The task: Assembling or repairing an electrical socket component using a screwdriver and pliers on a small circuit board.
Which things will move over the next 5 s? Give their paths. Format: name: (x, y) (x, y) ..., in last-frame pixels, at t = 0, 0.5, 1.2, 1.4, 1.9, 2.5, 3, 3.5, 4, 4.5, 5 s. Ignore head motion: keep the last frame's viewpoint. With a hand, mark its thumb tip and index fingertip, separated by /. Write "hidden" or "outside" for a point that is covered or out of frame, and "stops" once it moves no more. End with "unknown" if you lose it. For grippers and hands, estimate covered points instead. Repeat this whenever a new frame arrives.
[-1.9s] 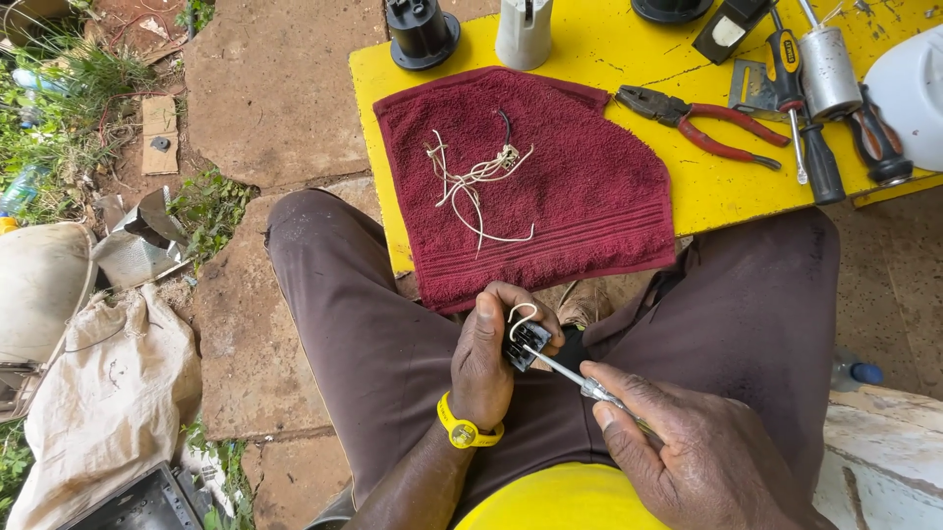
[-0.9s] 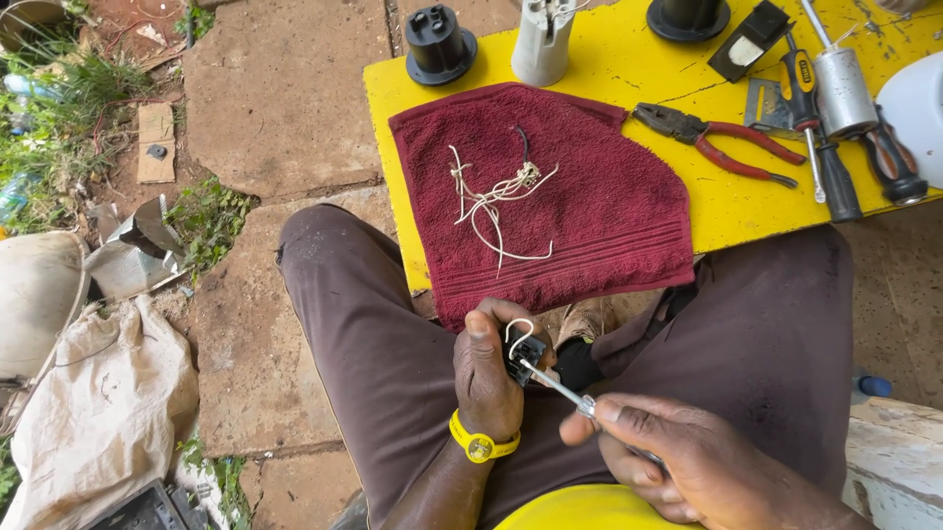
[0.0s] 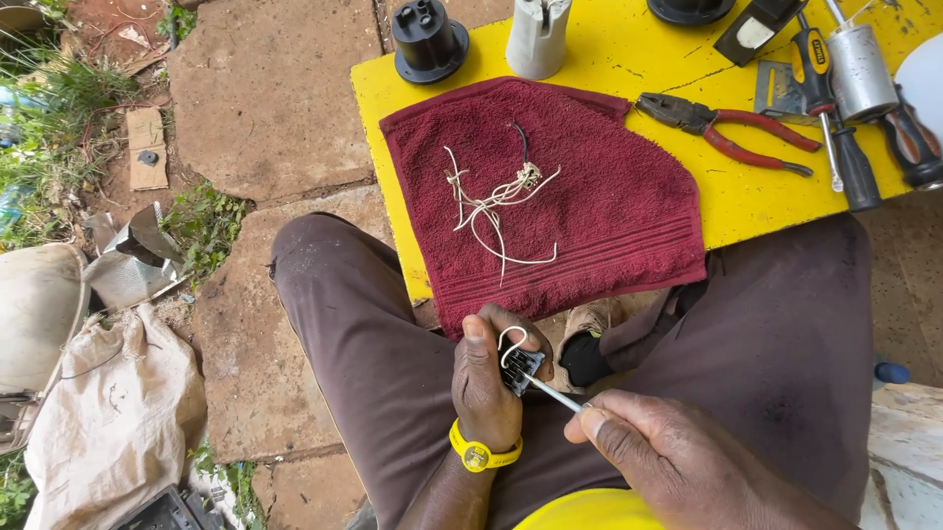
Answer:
green circuit board with black socket base and white wire: (520, 370) (524, 364) (522, 356) (522, 356) (518, 359) (505, 360) (505, 357) (514, 363) (514, 364) (515, 364) (523, 369)
clear-handled tester screwdriver: (585, 414) (584, 405) (572, 395) (571, 394) (578, 399) (573, 410) (570, 396) (582, 406) stops
left hand: (466, 325)/(526, 345) (473, 323)/(530, 342) (483, 308)/(526, 339) (483, 309)/(523, 338) (466, 314)/(520, 335) (452, 315)/(509, 337) (449, 315)/(509, 332) (456, 323)/(517, 338) (458, 326)/(516, 339) (457, 326)/(517, 338) (477, 328)/(528, 346)
right hand: (601, 427)/(579, 440) (605, 422)/(581, 442) (581, 405)/(569, 431) (577, 404)/(572, 429) (587, 424)/(578, 393) (594, 426)/(554, 434) (594, 431)/(581, 406) (616, 411)/(573, 432) (619, 417)/(575, 438) (616, 417)/(576, 428) (612, 417)/(590, 431)

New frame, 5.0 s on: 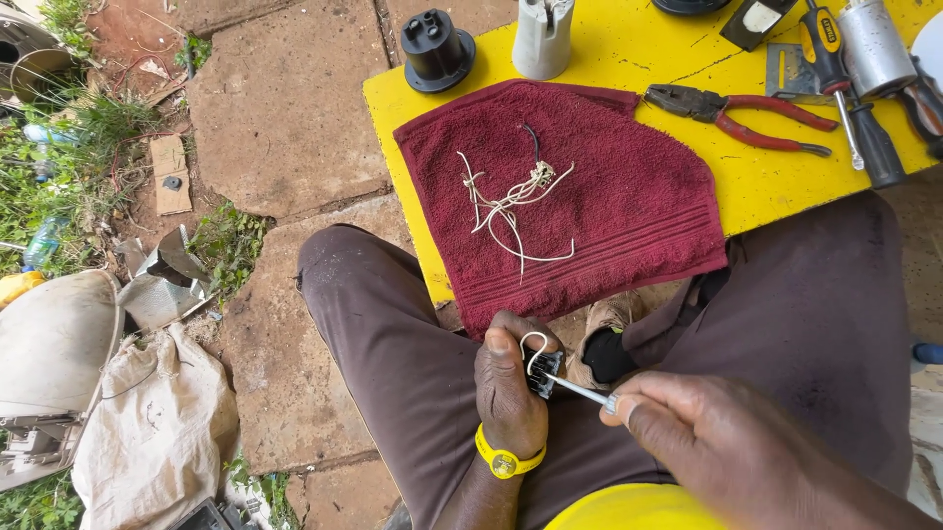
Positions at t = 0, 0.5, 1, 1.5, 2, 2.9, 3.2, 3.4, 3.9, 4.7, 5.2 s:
green circuit board with black socket base and white wire: (542, 372) (540, 367) (537, 358) (528, 350) (525, 358) (528, 374) (534, 365) (525, 372) (512, 387) (572, 379) (611, 376)
clear-handled tester screwdriver: (610, 403) (599, 401) (598, 387) (579, 376) (580, 382) (576, 398) (574, 391) (578, 397) (602, 416) (628, 348) (640, 368)
left hand: (494, 334)/(546, 349) (499, 324)/(543, 347) (495, 316)/(540, 340) (483, 308)/(527, 329) (481, 314)/(521, 335) (488, 329)/(521, 348) (502, 316)/(537, 341) (475, 322)/(525, 339) (461, 337)/(506, 356) (548, 370)/(565, 324) (609, 390)/(606, 338)
right hand: (636, 416)/(615, 430) (616, 419)/(606, 437) (618, 385)/(599, 425) (596, 393)/(585, 397) (585, 393)/(610, 400) (586, 416)/(616, 414) (590, 410)/(607, 387) (592, 410)/(607, 400) (635, 430)/(606, 456) (593, 415)/(602, 360) (610, 416)/(623, 376)

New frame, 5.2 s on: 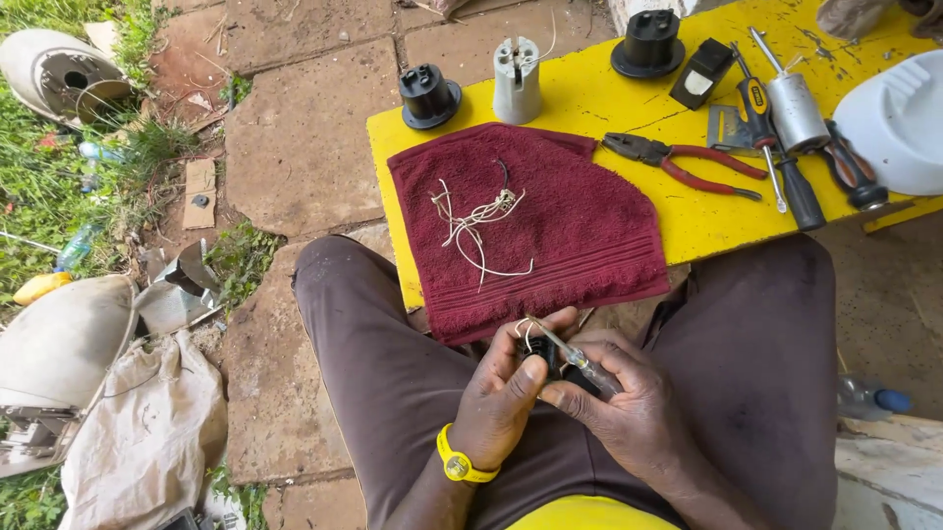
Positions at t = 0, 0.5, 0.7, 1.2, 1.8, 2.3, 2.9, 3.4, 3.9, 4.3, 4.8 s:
green circuit board with black socket base and white wire: (548, 361) (553, 357) (557, 359) (552, 357) (559, 377) (559, 375) (547, 365) (548, 361) (556, 359) (536, 375) (543, 383)
clear-handled tester screwdriver: (576, 358) (567, 350) (568, 348) (572, 352) (597, 373) (597, 374) (587, 359) (588, 353) (592, 350) (571, 367) (579, 375)
left hand: (540, 366)/(546, 327) (518, 337)/(554, 323) (525, 335)/(545, 358) (523, 341)/(548, 341) (564, 412)/(549, 346) (547, 406)/(516, 406) (521, 385)/(505, 385) (510, 398)/(518, 343) (540, 419)/(529, 343) (435, 343)/(442, 314) (560, 433)/(529, 342)
right hand: (546, 398)/(561, 365) (548, 396)/(554, 342) (549, 397)/(551, 353) (556, 396)/(550, 353) (567, 418)/(574, 361) (568, 418)/(582, 365) (559, 405)/(575, 346) (563, 397)/(570, 338) (571, 393)/(577, 335) (556, 411)/(552, 353) (563, 416)/(563, 357)

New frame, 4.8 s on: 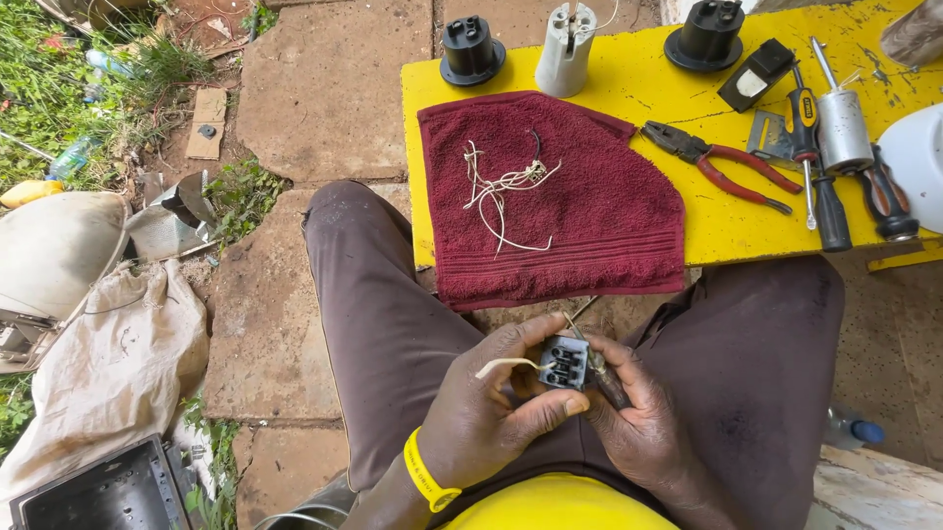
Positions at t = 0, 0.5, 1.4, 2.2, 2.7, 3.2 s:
green circuit board with black socket base and white wire: (564, 364) (559, 372) (554, 365) (557, 360) (555, 364) (517, 343)
clear-handled tester screwdriver: (597, 362) (589, 365) (607, 362) (635, 366) (640, 311) (599, 209)
left hand: (582, 413)/(561, 319) (579, 416)/(562, 344) (559, 409)/(539, 333) (548, 398)/(534, 323) (544, 400)/(533, 328) (509, 372)/(498, 315)
right hand: (575, 401)/(583, 343) (566, 404)/(580, 342) (602, 399)/(600, 338) (629, 403)/(629, 351) (635, 337)/(638, 302) (602, 242)/(621, 200)

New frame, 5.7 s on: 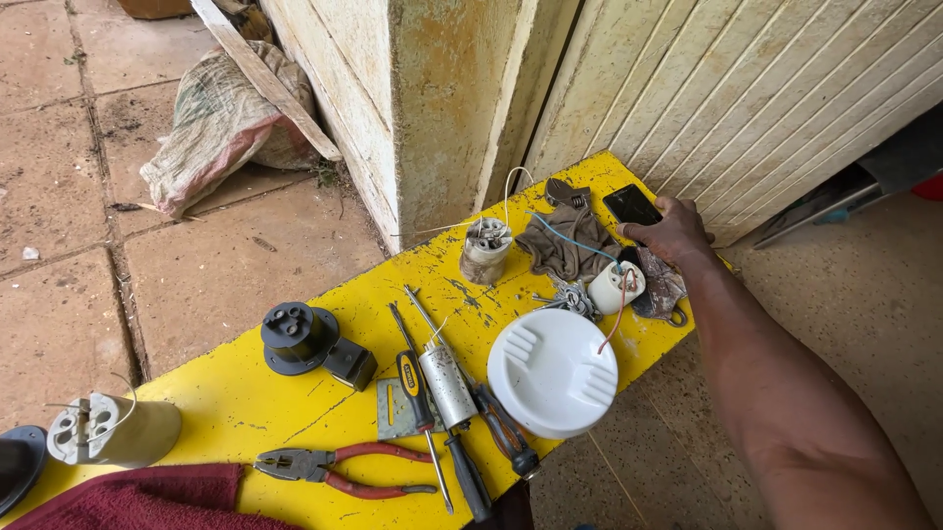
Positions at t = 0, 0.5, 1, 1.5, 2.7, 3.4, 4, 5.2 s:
clear-handled tester screwdriver: hidden hidden (315, 435) (315, 435) (396, 440) (383, 469) (399, 471) (375, 489)

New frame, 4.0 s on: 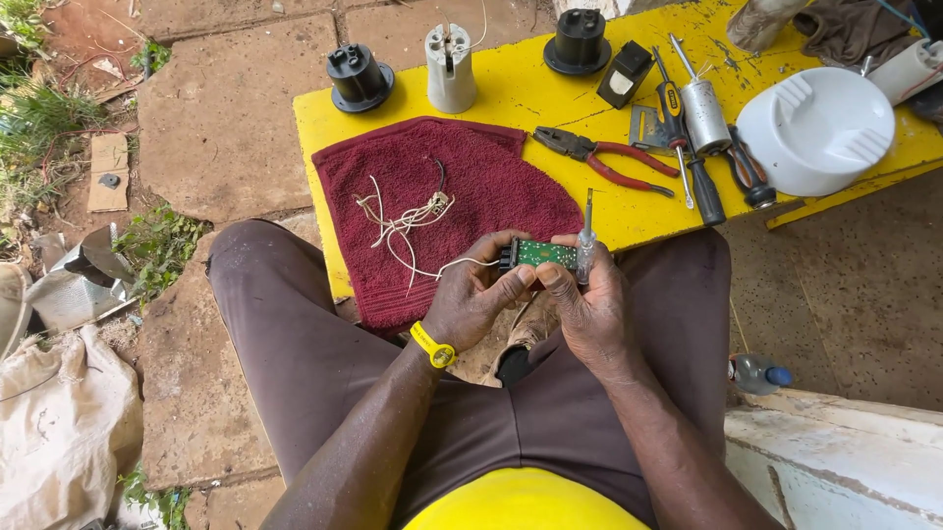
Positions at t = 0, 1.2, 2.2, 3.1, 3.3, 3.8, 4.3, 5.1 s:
green circuit board with black socket base and white wire: (541, 256) (519, 251) (543, 282) (527, 259) (530, 233) (518, 246) stops
clear-handled tester screwdriver: (586, 238) (559, 249) (607, 225) (601, 214) (595, 190) (599, 207) (588, 234) (581, 235)
left hand: (531, 271)/(528, 235) (527, 272)/(510, 224) (533, 314)/(514, 244) (523, 304)/(487, 220) (515, 302)/(474, 212) (507, 267)/(503, 213) stops
right hand: (543, 268)/(555, 242) (569, 270)/(576, 238) (567, 274)/(586, 232) (550, 271)/(558, 244) (552, 244)/(562, 215) (572, 242)/(571, 209) (572, 236)/(580, 221) (569, 233)/(563, 218)

